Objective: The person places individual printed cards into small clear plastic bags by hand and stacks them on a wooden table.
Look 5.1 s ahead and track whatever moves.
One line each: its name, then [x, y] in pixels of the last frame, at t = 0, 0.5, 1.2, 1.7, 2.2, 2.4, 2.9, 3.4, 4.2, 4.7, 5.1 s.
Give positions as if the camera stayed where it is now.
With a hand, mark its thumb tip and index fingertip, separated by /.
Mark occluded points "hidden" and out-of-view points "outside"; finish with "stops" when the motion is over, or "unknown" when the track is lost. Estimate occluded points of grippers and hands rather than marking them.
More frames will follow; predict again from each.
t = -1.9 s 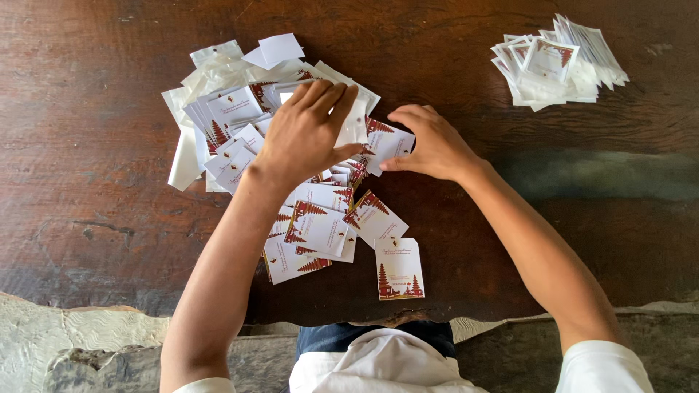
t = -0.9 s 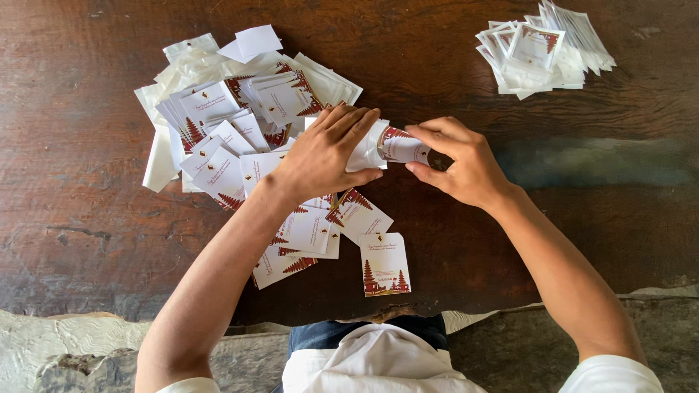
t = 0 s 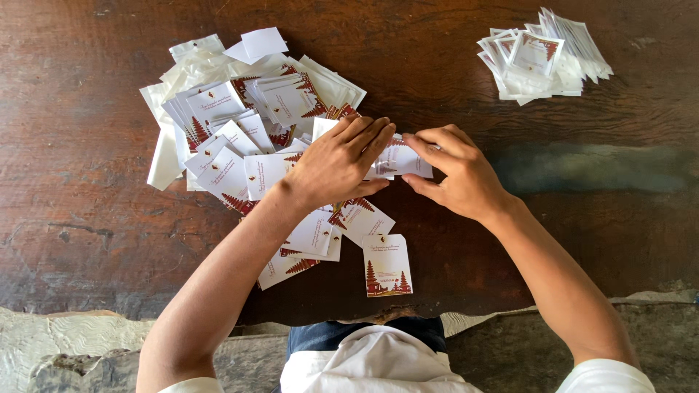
white card with red temple print: [402, 157] [406, 155] [398, 167] [400, 156] [404, 135] [405, 139] [396, 142] [410, 104] [429, 84] [528, 66] [524, 65]
small clear plastic bag: [356, 147] [358, 146] [378, 158] [400, 156] [405, 136] [407, 140] [398, 146] [410, 110] [428, 88] [529, 70] [525, 70]
left hand: [390, 184]/[391, 130] [396, 183]/[394, 122] [410, 198]/[413, 138] [405, 166]/[390, 107] [368, 131]/[366, 138] [367, 129]/[366, 140] [372, 135]/[368, 145] [396, 155]/[392, 143] [385, 153]/[383, 157] [368, 135]/[368, 144] [311, 83]/[324, 97]
right hand: [408, 173]/[404, 137] [436, 153]/[437, 151] [410, 170]/[413, 158] [411, 163]/[419, 159] [417, 151]/[430, 149] [410, 149]/[421, 136] [395, 165]/[406, 173] [409, 148]/[405, 157] [446, 128]/[439, 136] [560, 75]/[540, 113] [474, 92]/[477, 85]

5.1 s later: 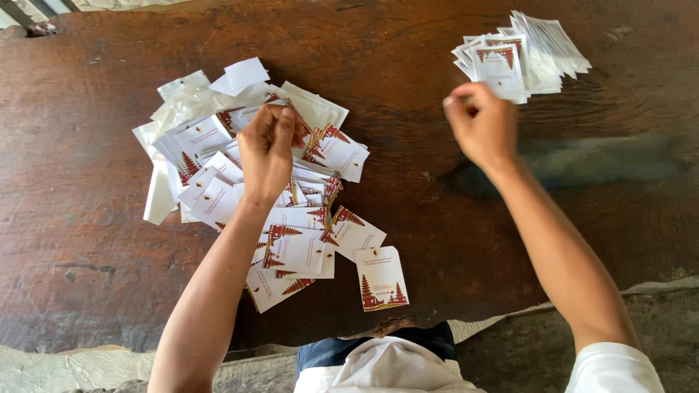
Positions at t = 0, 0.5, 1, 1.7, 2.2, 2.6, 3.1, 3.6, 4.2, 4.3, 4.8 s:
small clear plastic bag: [315, 107] [315, 107] [314, 102] [401, 132] [383, 139] [392, 146] [382, 144] [363, 142] [358, 168] [347, 156] [337, 150]
left hand: [287, 111]/[301, 123] [293, 125]/[303, 132] [316, 145]/[314, 147] [327, 133]/[320, 117] [359, 155]/[358, 154] [371, 171]/[372, 173] [374, 179]/[375, 177] [397, 199]/[395, 172] [382, 198]/[374, 149] [373, 185]/[360, 135] [353, 178]/[343, 127]
right hand: [449, 101]/[452, 94] [310, 112]/[323, 89] [323, 105]/[328, 97] [409, 114]/[412, 111] [390, 151]/[399, 137] [379, 171]/[375, 166] [383, 170]/[392, 180] [394, 173]/[394, 176] [383, 184]/[379, 177] [385, 202]/[380, 173] [367, 288]/[357, 245]

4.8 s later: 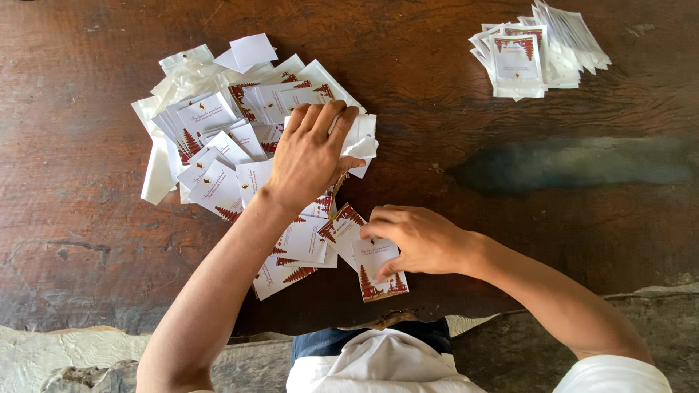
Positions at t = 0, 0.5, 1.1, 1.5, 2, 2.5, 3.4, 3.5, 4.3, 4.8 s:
white card with red temple print: [381, 269] [433, 131] [415, 148] [413, 157] [414, 160] [408, 159] [396, 156] [395, 151] [390, 168] [396, 179]
small clear plastic bag: [347, 135] [348, 135] [355, 144] [355, 151] [358, 154] [355, 157] [352, 156] [352, 155] [367, 166] [389, 177]
left hand: [362, 166]/[355, 111] [365, 168]/[355, 112] [376, 179]/[364, 119] [377, 188]/[369, 124] [380, 188]/[372, 127] [380, 192]/[375, 130] [384, 188]/[374, 124] [384, 185]/[372, 121] [401, 202]/[390, 135] [417, 229]/[414, 149]
right hand: [371, 280]/[362, 235] [439, 125]/[446, 119] [411, 150]/[410, 141] [418, 155]/[408, 152] [418, 156]/[406, 152] [416, 158]/[407, 140] [423, 173]/[427, 184] [423, 164]/[432, 184] [410, 176]/[412, 189] [390, 186]/[392, 180]

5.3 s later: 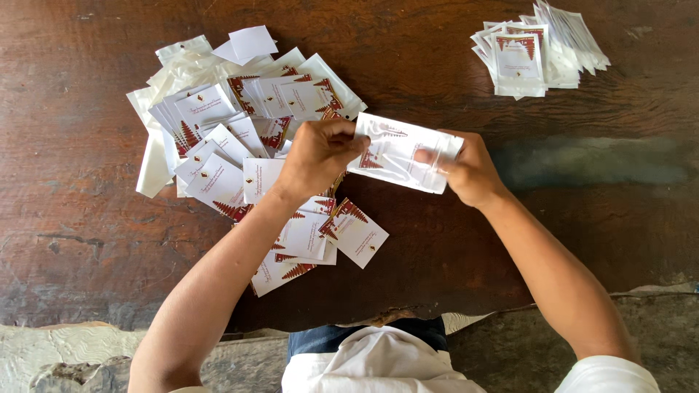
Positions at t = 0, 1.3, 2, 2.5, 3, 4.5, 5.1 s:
white card with red temple print: [402, 152] [406, 117] [528, 34] [522, 49] stops
small clear plastic bag: [405, 153] [405, 125] [529, 37] [523, 54] stops
small clear plastic bag: [334, 84] [334, 84] [334, 84] [334, 84] [327, 81] [357, 124] [369, 128]
left hand: [364, 145]/[367, 138] [384, 153]/[366, 175] [376, 159]/[372, 165] [323, 102]/[334, 120] [318, 114]/[322, 119] [375, 159]/[369, 165] [374, 159]/[373, 164]
right hand: [418, 154]/[431, 166] [393, 156]/[398, 167] [550, 50]/[543, 59] [447, 108]/[451, 106] [332, 90]/[346, 74] [389, 158]/[381, 153] [383, 163]/[389, 169]

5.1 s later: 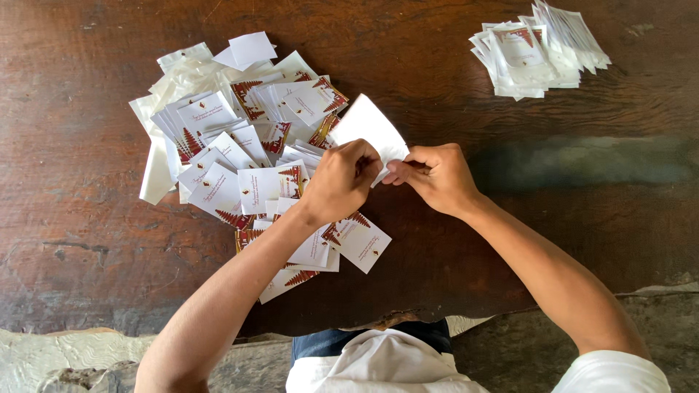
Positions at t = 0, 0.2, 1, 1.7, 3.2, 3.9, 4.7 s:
white card with red temple print: hidden hidden hidden [368, 135] [398, 166] [398, 173] [399, 151]
small clear plastic bag: [369, 133] [373, 135] [343, 135] [325, 130] [345, 160] [356, 162] [401, 153]
left hand: [375, 164]/[374, 168] [389, 177]/[386, 178] [377, 165]/[358, 113] [360, 157]/[337, 101] [390, 197]/[381, 148] [400, 205]/[396, 149] [366, 152]/[361, 147]
right hand: [384, 167]/[390, 173] [395, 165]/[395, 168] [382, 160]/[364, 123] [370, 163]/[379, 115] [415, 178]/[398, 151] [418, 168]/[417, 166] [416, 155]/[425, 152]

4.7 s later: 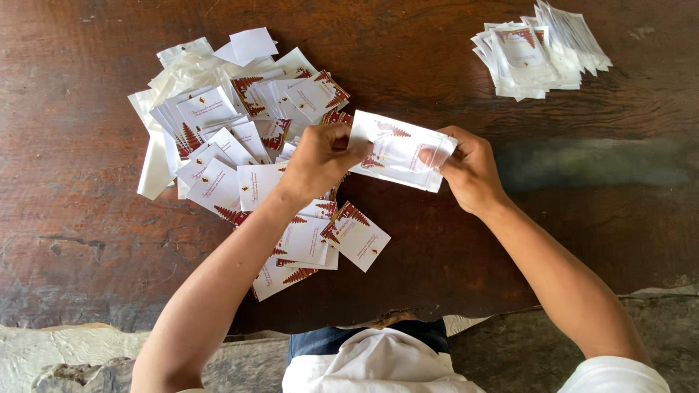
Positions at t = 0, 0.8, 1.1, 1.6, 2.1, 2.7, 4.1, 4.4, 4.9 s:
white card with red temple print: [400, 150] [385, 155] [428, 112] [419, 126] [414, 118] [463, 58] [525, 46] stops
small clear plastic bag: [402, 151] [388, 157] [427, 118] [417, 132] [413, 125] [463, 62] [526, 51] stops
left hand: [367, 150]/[362, 145] [356, 139]/[359, 142] [385, 157]/[381, 147] [382, 165]/[377, 177] [376, 157]/[378, 164] [370, 151]/[373, 152] [287, 88]/[297, 91] [264, 84]/[272, 83] [293, 105]/[293, 110]
right hand: [418, 153]/[426, 150] [407, 205]/[407, 192] [414, 154]/[409, 151] [394, 164]/[397, 170] [400, 163]/[404, 169] [481, 101]/[468, 109] [396, 106]/[400, 77] [322, 67]/[321, 39] [312, 52]/[298, 42]

